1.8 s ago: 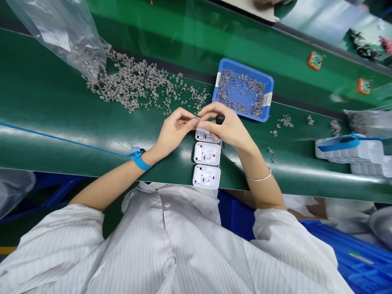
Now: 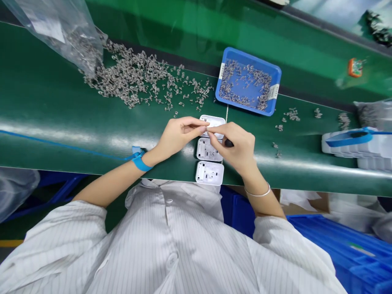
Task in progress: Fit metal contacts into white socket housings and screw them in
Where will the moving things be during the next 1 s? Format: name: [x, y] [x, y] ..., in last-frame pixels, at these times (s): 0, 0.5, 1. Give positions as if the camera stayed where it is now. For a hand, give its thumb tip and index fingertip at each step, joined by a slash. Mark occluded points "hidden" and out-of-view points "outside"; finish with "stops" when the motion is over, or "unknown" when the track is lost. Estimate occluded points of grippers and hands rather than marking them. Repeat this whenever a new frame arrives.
black-handled screwdriver: [228, 143] [227, 153] [222, 175]
small metal contact: [206, 128] [209, 140] [205, 168]
left hand: [210, 129]/[209, 126] [213, 141]/[200, 137] [208, 170]/[221, 147]
right hand: [211, 133]/[206, 132] [212, 144]/[210, 142] [208, 167]/[208, 166]

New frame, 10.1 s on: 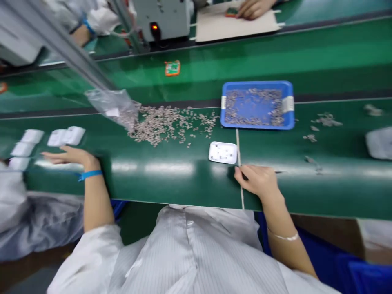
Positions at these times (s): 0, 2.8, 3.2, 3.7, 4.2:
black-handled screwdriver: [260, 174] [365, 239] hidden hidden hidden
white socket housing: hidden [326, 204] [225, 161] [226, 158] [221, 148]
white socket housing: hidden [336, 202] [225, 159] [230, 185] [235, 173]
white socket housing: hidden [326, 202] [225, 160] [226, 154] [236, 191]
left hand: [69, 130]/[55, 129] [205, 181]/[205, 164] [228, 177]/[224, 137] [221, 166]/[227, 148] [229, 200]/[239, 194]
right hand: [237, 168]/[245, 178] [323, 213]/[343, 200] [228, 176]/[225, 159] [235, 199]/[233, 187] [250, 199]/[253, 198]

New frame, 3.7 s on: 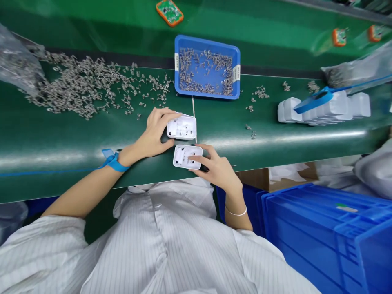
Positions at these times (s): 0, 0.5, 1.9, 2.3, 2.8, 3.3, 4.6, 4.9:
black-handled screwdriver: hidden hidden [243, 86] [240, 86] [240, 85] [205, 156] [192, 144] [198, 118]
white socket housing: [182, 129] [176, 118] stops
white socket housing: [187, 157] [189, 143] [183, 141] stops
white socket housing: [182, 126] [191, 160] [182, 163] stops
small metal contact: hidden hidden hidden hidden [229, 87] [183, 143] [172, 139] [179, 118]
left hand: [177, 138]/[182, 118] [184, 169]/[192, 162] [182, 153]/[185, 145] [182, 153]/[186, 146] [182, 153]/[186, 145] [177, 149]/[184, 136] [169, 139]/[168, 141] [166, 129]/[171, 124]
right hand: [192, 168]/[190, 158] [202, 165]/[204, 164] [239, 86]/[236, 88] [237, 89]/[234, 91] [233, 86]/[233, 90] [189, 142]/[189, 142] [175, 140]/[177, 139] [179, 120]/[179, 121]

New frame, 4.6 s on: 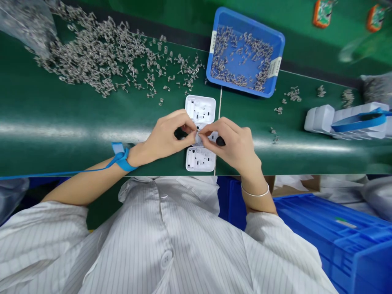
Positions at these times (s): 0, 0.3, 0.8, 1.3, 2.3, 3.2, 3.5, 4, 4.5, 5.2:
black-handled screwdriver: [220, 141] [232, 113] [205, 98] [204, 113] [276, 80] [231, 135] [227, 140] [224, 142] [207, 130] [275, 80]
small metal contact: [198, 132] [208, 110] [193, 108] hidden hidden hidden hidden hidden hidden hidden
small metal contact: hidden hidden hidden hidden [260, 82] [208, 129] [203, 132] [204, 133] [196, 129] hidden
left hand: [194, 132]/[193, 134] [193, 121]/[198, 115] [195, 128]/[195, 119] [195, 127]/[195, 121] [190, 123]/[200, 118] [198, 136]/[207, 123] [201, 135]/[199, 133] [198, 132]/[199, 123] [192, 131]/[197, 119] [190, 128]/[195, 124]
right hand: [202, 134]/[203, 133] [208, 112]/[207, 113] [192, 100]/[196, 103] [199, 108]/[195, 108] [263, 84]/[262, 86] [216, 128]/[216, 128] [206, 137]/[207, 135] [206, 136]/[206, 135] [199, 130]/[197, 130] [266, 78]/[261, 76]

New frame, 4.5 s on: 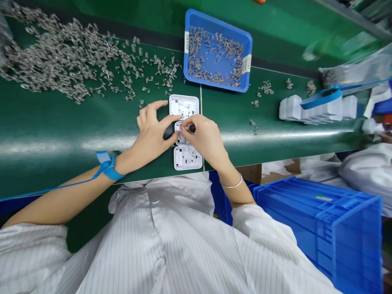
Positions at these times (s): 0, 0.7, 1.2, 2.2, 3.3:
black-handled screwdriver: [192, 128] [249, 76] [247, 77] [243, 69] [212, 144]
small metal contact: hidden hidden hidden [230, 73] [187, 134]
left hand: [177, 131]/[181, 118] [175, 127]/[180, 123] [175, 127]/[179, 125] [174, 127]/[181, 127] [187, 135]/[184, 132]
right hand: [185, 128]/[183, 129] [241, 75]/[237, 73] [241, 76]/[237, 71] [234, 74]/[232, 69] [190, 138]/[189, 137]

